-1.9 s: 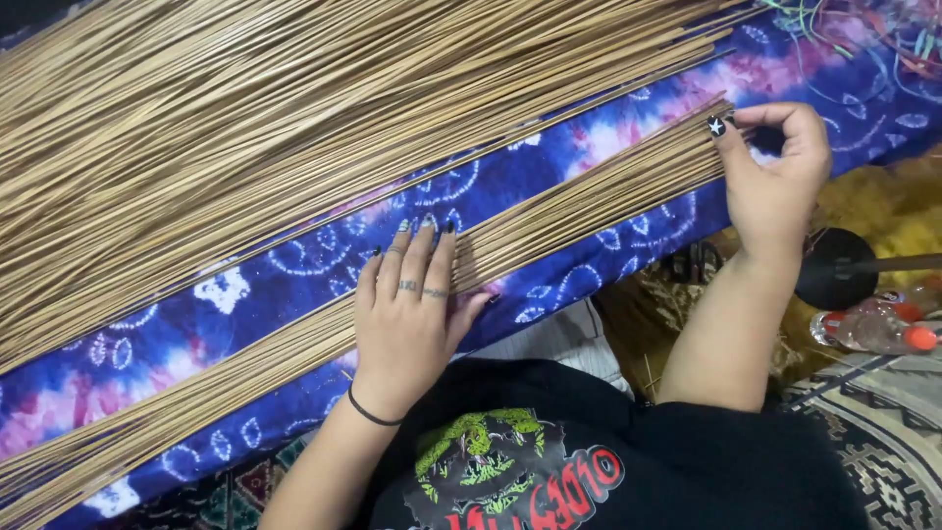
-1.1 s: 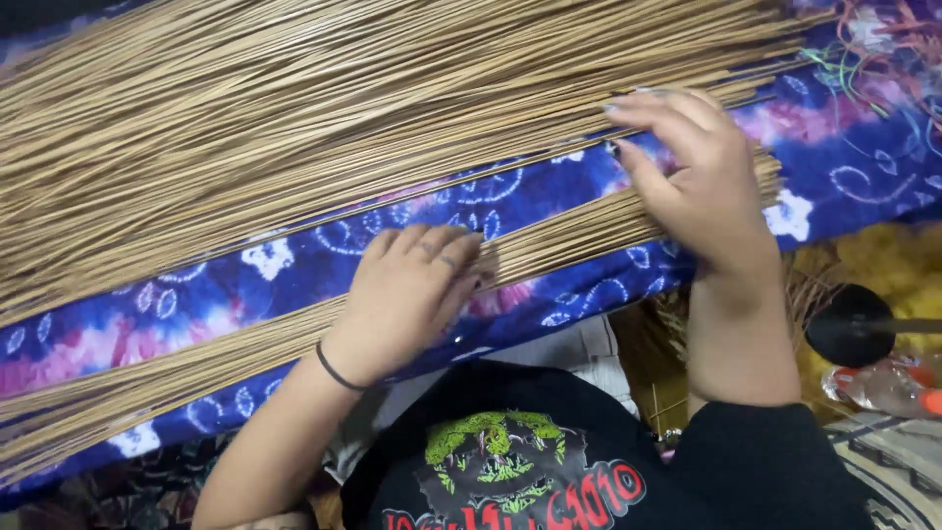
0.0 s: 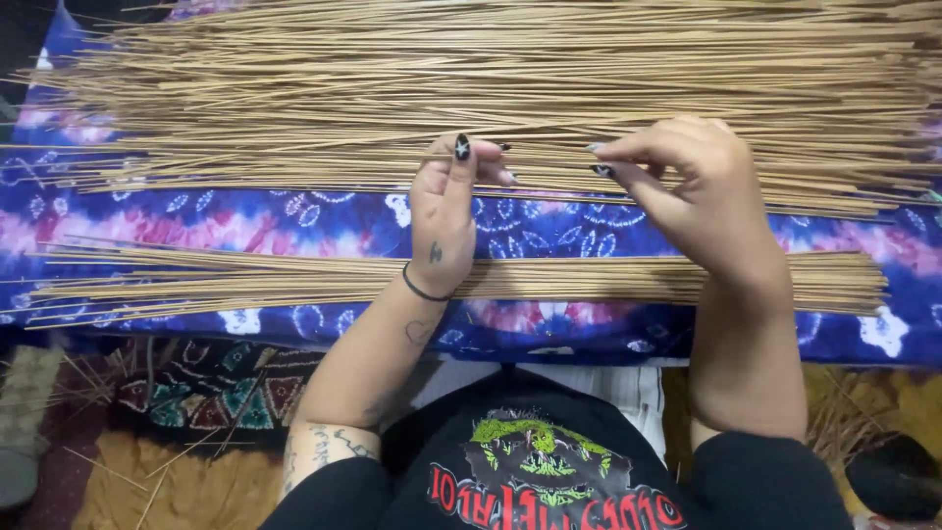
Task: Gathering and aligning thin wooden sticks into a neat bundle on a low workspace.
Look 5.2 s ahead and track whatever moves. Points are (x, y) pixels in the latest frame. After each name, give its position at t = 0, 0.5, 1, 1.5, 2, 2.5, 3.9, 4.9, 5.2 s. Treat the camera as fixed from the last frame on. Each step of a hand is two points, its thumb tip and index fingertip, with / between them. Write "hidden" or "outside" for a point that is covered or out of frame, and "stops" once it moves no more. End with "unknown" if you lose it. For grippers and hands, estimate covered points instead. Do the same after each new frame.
thin wooden stick: (493, 159) (453, 245) (334, 258) (321, 209) (379, 233) (397, 250) (473, 234) (513, 241) (520, 248)
left hand: (459, 145)/(499, 153) (565, 237)/(575, 233) (547, 249)/(553, 245) (503, 228)/(509, 198) (504, 225)/(518, 217) (507, 237)/(517, 239) (489, 232)/(506, 219) (508, 233)/(535, 232) (521, 239)/(536, 224)
right hand: (612, 162)/(600, 156) (585, 239)/(578, 236) (647, 241)/(652, 240) (709, 237)/(715, 224) (764, 229)/(752, 219) (775, 234)/(756, 231) (732, 234)/(738, 242) (689, 249)/(703, 255) (659, 252)/(677, 260)

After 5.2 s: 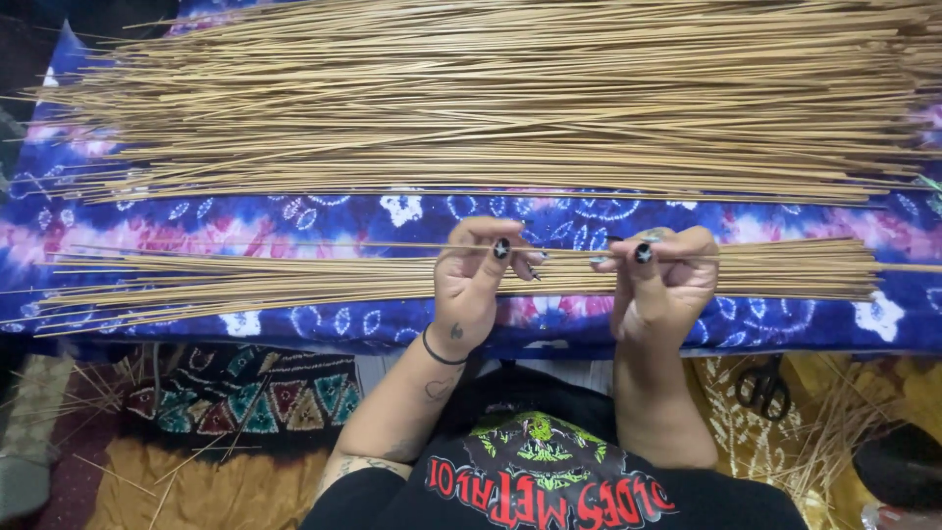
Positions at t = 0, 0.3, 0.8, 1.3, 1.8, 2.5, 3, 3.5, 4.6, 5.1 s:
thin wooden stick: (508, 249) (498, 253) (522, 248) (572, 267) (656, 262) (718, 271) (750, 274) (762, 256) (757, 244) (768, 241)
left hand: (507, 239)/(522, 224) (510, 246)/(523, 240) (473, 238)/(488, 234) (522, 262)/(526, 266) (467, 234)/(482, 229) (513, 253)/(529, 249) (530, 263)/(541, 262) (509, 246)/(513, 234) (506, 247)/(510, 251) (524, 261)/(505, 242)
right hand: (643, 248)/(661, 256) (617, 255)/(641, 264) (648, 250)/(665, 257) (595, 269)/(618, 271) (664, 252)/(681, 259) (643, 257)/(669, 264) (607, 266)/(630, 272) (624, 235)/(636, 236) (639, 247)/(662, 243) (705, 228)/(708, 239)

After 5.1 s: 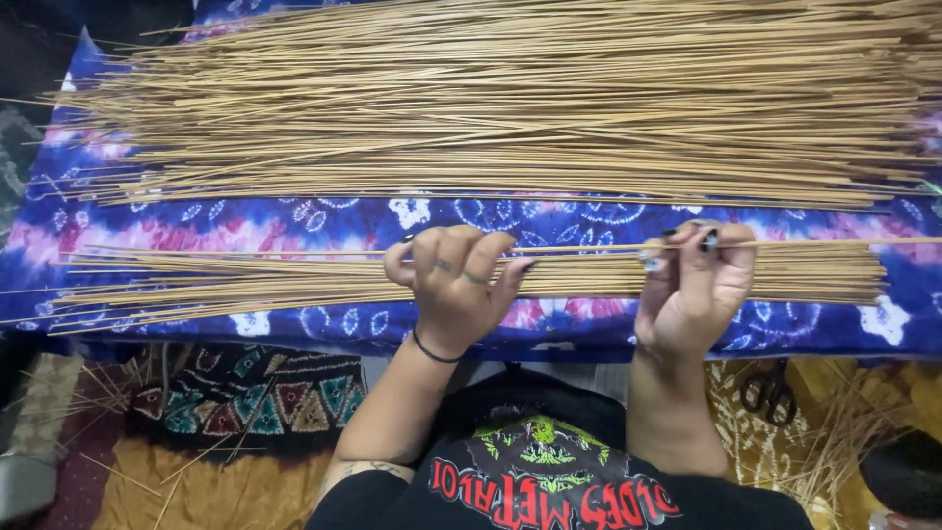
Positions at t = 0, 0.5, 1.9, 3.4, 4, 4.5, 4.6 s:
thin wooden stick: hidden hidden hidden hidden (513, 198) (486, 260) (416, 254)
left hand: (529, 262)/(510, 242) (569, 261)/(561, 247) (589, 278)/(593, 268) (514, 191)/(510, 158) (566, 226)/(559, 201) (535, 256)/(553, 260) (501, 247)/(522, 249)
right hand: (710, 231)/(713, 242) (638, 244)/(638, 252) (817, 289)/(916, 271) (589, 171)/(599, 165) (608, 157)/(602, 147) (554, 249)/(549, 251) (581, 247)/(573, 242)

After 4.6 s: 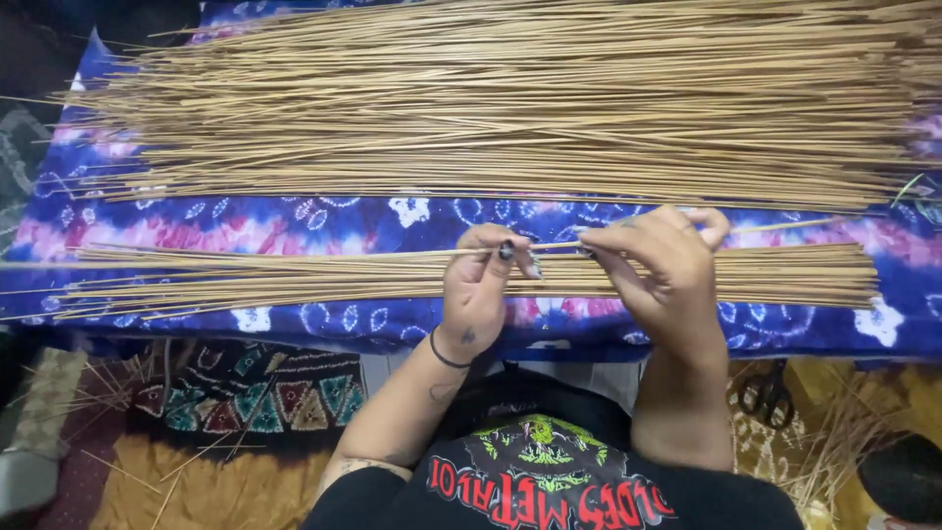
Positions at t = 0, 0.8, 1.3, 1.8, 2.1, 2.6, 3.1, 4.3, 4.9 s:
thin wooden stick: (427, 252) (341, 269) (303, 267) (306, 300) (338, 327) (340, 292) (392, 301) (464, 312) (481, 301)
left hand: (509, 245)/(530, 248) (493, 269)/(509, 269) (506, 291)/(536, 271) (500, 296)/(529, 297) (511, 303)/(538, 294) (500, 291)/(537, 291) (528, 307)/(547, 304) (532, 313)/(538, 303) (514, 298)/(537, 296)
right hand: (588, 245)/(580, 240) (619, 278)/(616, 271) (663, 321)/(651, 307) (718, 298)/(681, 285) (713, 286)/(675, 281) (682, 301)/(667, 287) (645, 310)/(629, 299) (664, 300)/(655, 292) (682, 295)/(659, 296)

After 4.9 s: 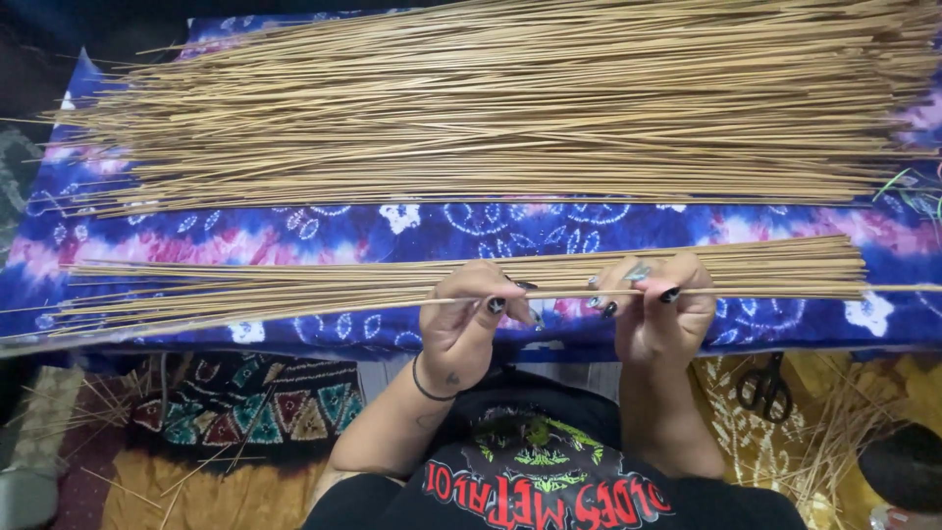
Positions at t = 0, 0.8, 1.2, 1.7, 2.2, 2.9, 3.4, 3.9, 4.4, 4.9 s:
thin wooden stick: (471, 300) (493, 293) (512, 294) (518, 297) (590, 308) (705, 311) (756, 293) (759, 287) (765, 310) (774, 303)
left hand: (502, 295)/(525, 293) (479, 291)/(507, 290) (499, 294)/(528, 295) (502, 296)/(518, 284) (529, 300)/(545, 303) (551, 306)/(565, 302) (470, 270)/(516, 270) (517, 282)/(514, 259) (543, 283)/(539, 281) (501, 279)/(512, 273)
right hand: (669, 287)/(647, 289) (643, 297)/(626, 290) (633, 297)/(620, 292) (638, 298)/(621, 294) (602, 315)/(601, 307) (630, 308)/(629, 301) (654, 282)/(645, 285) (695, 262)/(676, 271) (592, 286)/(586, 291) (658, 269)/(633, 276)

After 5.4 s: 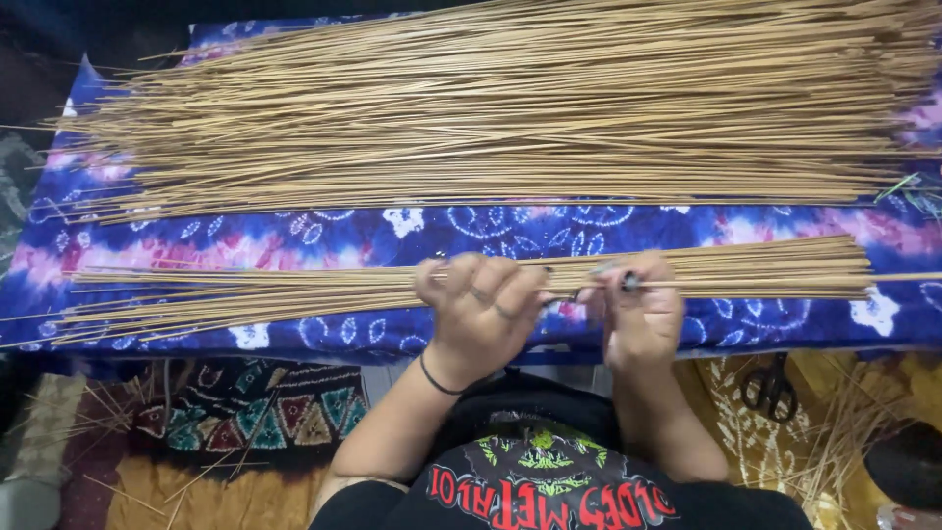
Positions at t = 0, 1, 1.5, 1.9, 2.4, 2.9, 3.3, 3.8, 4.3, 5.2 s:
thin wooden stick: (765, 281) (598, 274) hidden hidden hidden hidden hidden hidden hidden hidden
thin wooden stick: hidden hidden hidden hidden hidden (507, 197) (485, 202) (479, 207) (402, 236) (324, 317)
left hand: (547, 290)/(544, 282) (556, 274)/(554, 267) (609, 283)/(621, 269) (622, 305)/(635, 279) (603, 304)/(623, 278) (538, 257)/(535, 232) (503, 234)/(501, 205) (552, 246)/(553, 215) (433, 233)/(457, 231) (536, 331)/(548, 323)
right hand: (620, 270)/(610, 279) (664, 250)/(649, 261) (854, 276)/outside (855, 288)/outside (845, 283)/(893, 249) (625, 195)/(615, 179) (624, 181)/(621, 172) (615, 162)/(612, 157) (621, 248)/(615, 231) (592, 331)/(594, 335)

